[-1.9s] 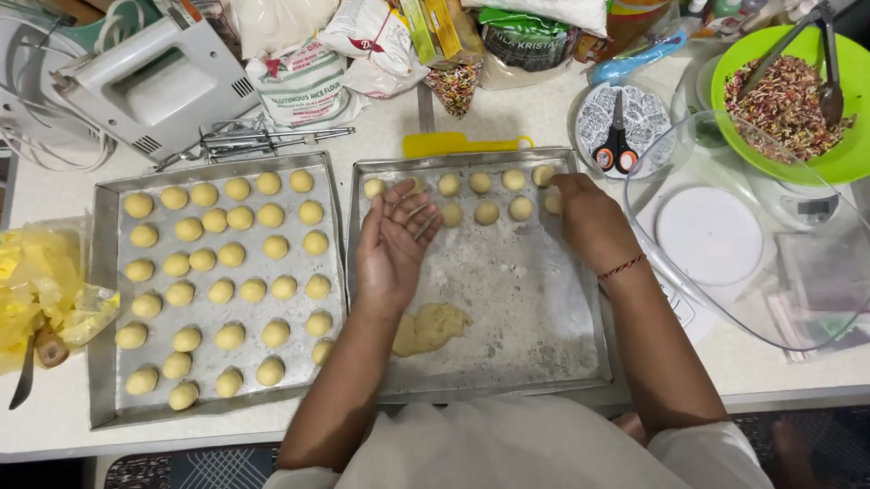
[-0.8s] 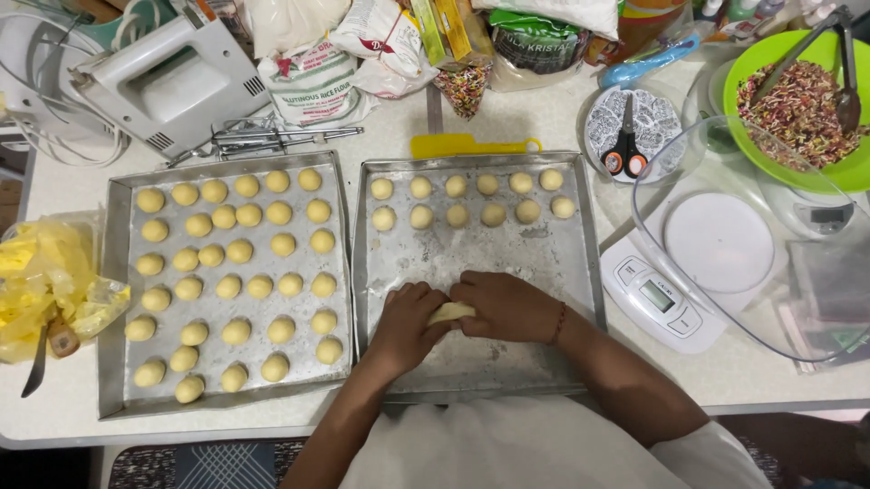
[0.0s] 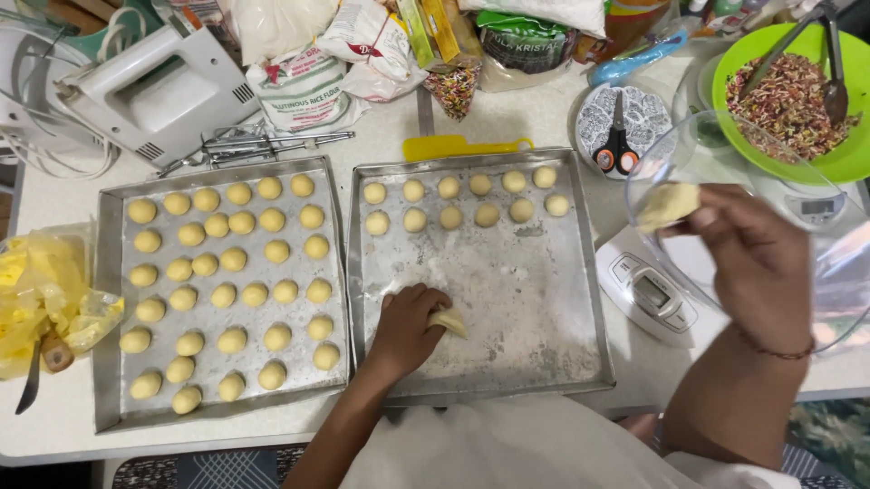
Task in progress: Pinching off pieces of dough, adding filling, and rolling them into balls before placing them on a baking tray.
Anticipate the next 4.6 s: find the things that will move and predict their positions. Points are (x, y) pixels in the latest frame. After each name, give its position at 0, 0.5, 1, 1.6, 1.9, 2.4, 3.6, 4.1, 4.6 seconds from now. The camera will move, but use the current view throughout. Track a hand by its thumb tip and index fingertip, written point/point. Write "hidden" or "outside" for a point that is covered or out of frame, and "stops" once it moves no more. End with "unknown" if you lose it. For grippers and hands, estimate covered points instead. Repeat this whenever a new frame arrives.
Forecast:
large lump of yellow dough: (446, 322) (441, 320) (434, 318) (452, 312) (451, 306) (446, 299) (434, 331) stops
small piece of yellow dough: (667, 205) (693, 243) (693, 243) (693, 243) (693, 243) (693, 243) (427, 281) (431, 278) (444, 266)
left hand: (442, 323)/(448, 310) (440, 326)/(441, 318) (440, 305)/(441, 303) (449, 313)/(450, 323) (455, 311)/(442, 325) (455, 312)/(436, 264) (450, 283)/(446, 277) (450, 312)/(446, 263) (444, 269)/(453, 248)
right hand: (698, 216)/(684, 193) (736, 217)/(774, 235) (446, 317)/(437, 277) (570, 258)/(556, 249) (743, 216)/(746, 208) (724, 230)/(734, 210) (461, 303)/(455, 291) (487, 261)/(471, 276) (451, 268)/(461, 265)

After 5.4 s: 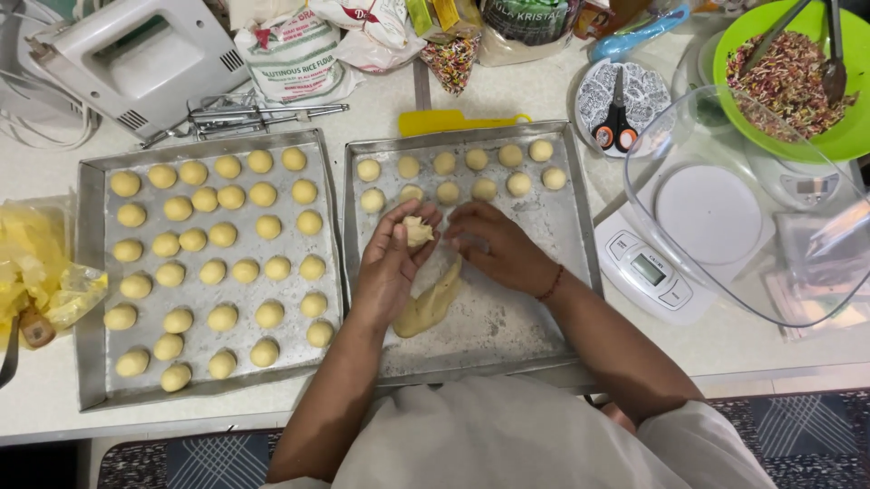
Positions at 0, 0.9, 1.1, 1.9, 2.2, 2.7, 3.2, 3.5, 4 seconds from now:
small piece of yellow dough: (417, 232) (445, 261) (444, 253) (432, 242) (421, 243) (430, 241) (436, 227) (443, 211) (443, 235)
left hand: (400, 224)/(413, 202) (424, 234)/(425, 202) (433, 235)/(424, 208) (415, 231)/(436, 223) (415, 235)/(434, 226) (419, 230)/(443, 232) (441, 218)/(428, 181) (431, 202)/(450, 195) (423, 205)/(446, 201)
right hand: (456, 242)/(444, 232) (434, 268)/(432, 245) (451, 242)/(440, 230) (431, 263)/(420, 229) (434, 279)/(420, 235) (436, 257)/(431, 238) (428, 253)/(421, 208) (442, 207)/(437, 198) (424, 234)/(433, 227)

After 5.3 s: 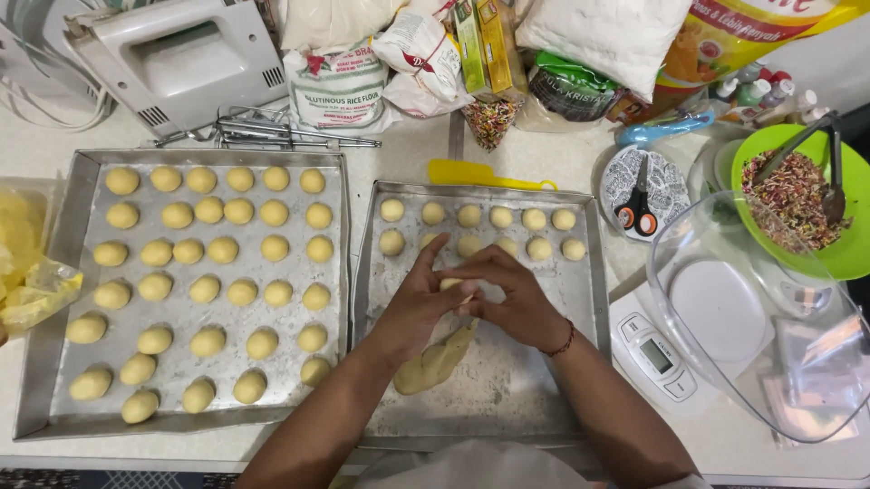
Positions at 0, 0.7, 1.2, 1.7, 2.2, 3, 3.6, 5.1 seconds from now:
small piece of yellow dough: (453, 287) (464, 285) (470, 283) (449, 289) (468, 273) (471, 283) (468, 291) (469, 272)
left hand: (471, 287)/(449, 238) (461, 268)/(477, 259) (465, 265)/(483, 261) (473, 288)/(454, 240) (459, 265)/(475, 264) (468, 270)/(483, 261) (471, 288)/(462, 245) (453, 264)/(473, 253)
right hand: (456, 304)/(450, 270) (463, 286)/(471, 276) (489, 271)/(466, 256) (453, 308)/(466, 245) (491, 262)/(467, 254) (484, 275)/(466, 258) (466, 298)/(460, 275) (481, 269)/(476, 262)

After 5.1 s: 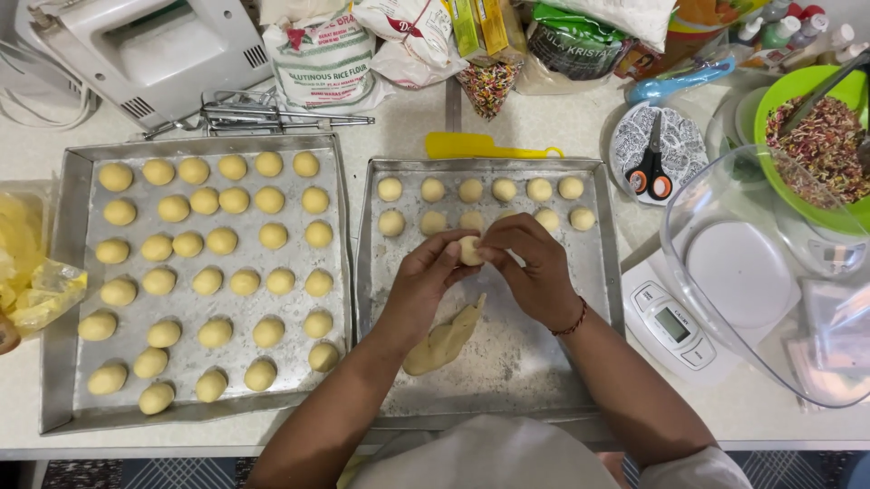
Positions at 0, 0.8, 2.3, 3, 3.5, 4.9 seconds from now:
large lump of yellow dough: (444, 342) (444, 342) (444, 342) (430, 350) (428, 376) (428, 376)
small piece of yellow dough: (470, 250) (470, 248) (456, 263) (443, 241) (457, 251) (442, 283)
left hand: (454, 243)/(474, 230) (466, 249)/(470, 224) (473, 271)/(457, 226) (436, 228)/(458, 217) (458, 245)/(469, 214) (397, 218)/(477, 214)
right hand: (483, 246)/(477, 239) (475, 254)/(478, 232) (485, 271)/(476, 266) (455, 341)/(457, 333) (472, 259)/(463, 240) (446, 292)/(438, 254)

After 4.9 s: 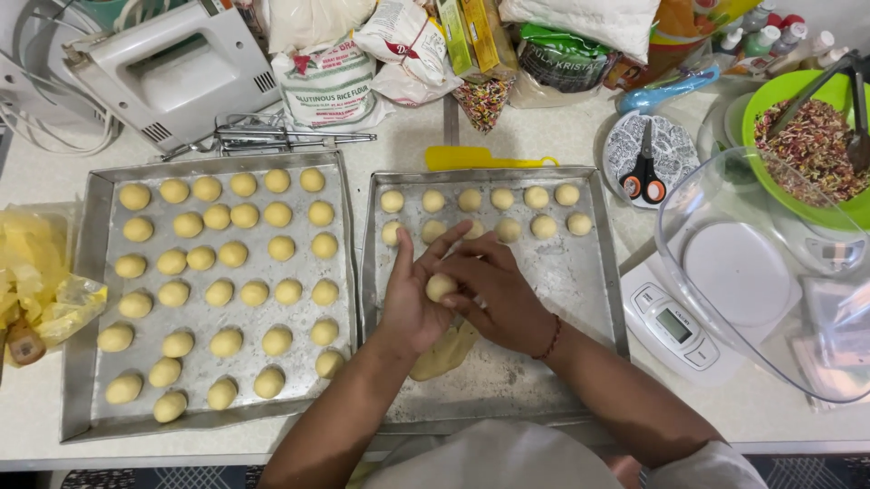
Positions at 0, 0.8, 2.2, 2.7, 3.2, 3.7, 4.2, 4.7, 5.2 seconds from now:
small piece of yellow dough: (440, 287) hidden hidden hidden hidden (425, 292) (413, 285) (422, 283) (442, 272)
left hand: (396, 225)/(473, 220) (400, 232)/(487, 233) (377, 235)/(463, 216) (362, 231)/(443, 207) (355, 233)/(443, 204) (361, 238)/(441, 210) (350, 239)/(434, 207) (352, 239)/(430, 206) (362, 239)/(441, 212)
right hand: (444, 294)/(436, 259) (408, 351)/(391, 306) (418, 353)/(394, 324) (409, 336)/(388, 309) (408, 347)/(388, 319) (412, 334)/(400, 272) (421, 337)/(411, 271) (433, 343)/(444, 274) (448, 286)/(451, 254)

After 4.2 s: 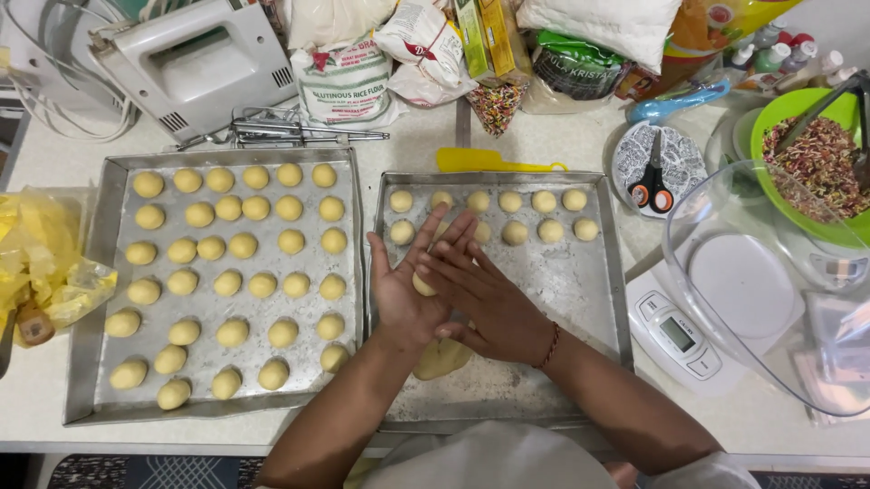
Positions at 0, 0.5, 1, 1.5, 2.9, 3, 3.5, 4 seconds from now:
small piece of yellow dough: (424, 281) (432, 280) (453, 270) (441, 278) (433, 282) (452, 282) (471, 273) hidden
left hand: (363, 233)/(447, 206) (365, 234)/(443, 205) (376, 234)/(454, 211) (378, 228)/(457, 209) (373, 226)/(462, 203) (404, 226)/(495, 225) (416, 230)/(500, 238) (405, 236)/(486, 231)
right hand: (431, 333)/(423, 267) (443, 338)/(458, 270) (458, 284)/(463, 253) (472, 276)/(463, 255) (441, 312)/(427, 275) (448, 298)/(436, 261) (465, 276)/(456, 228) (444, 302)/(435, 256)

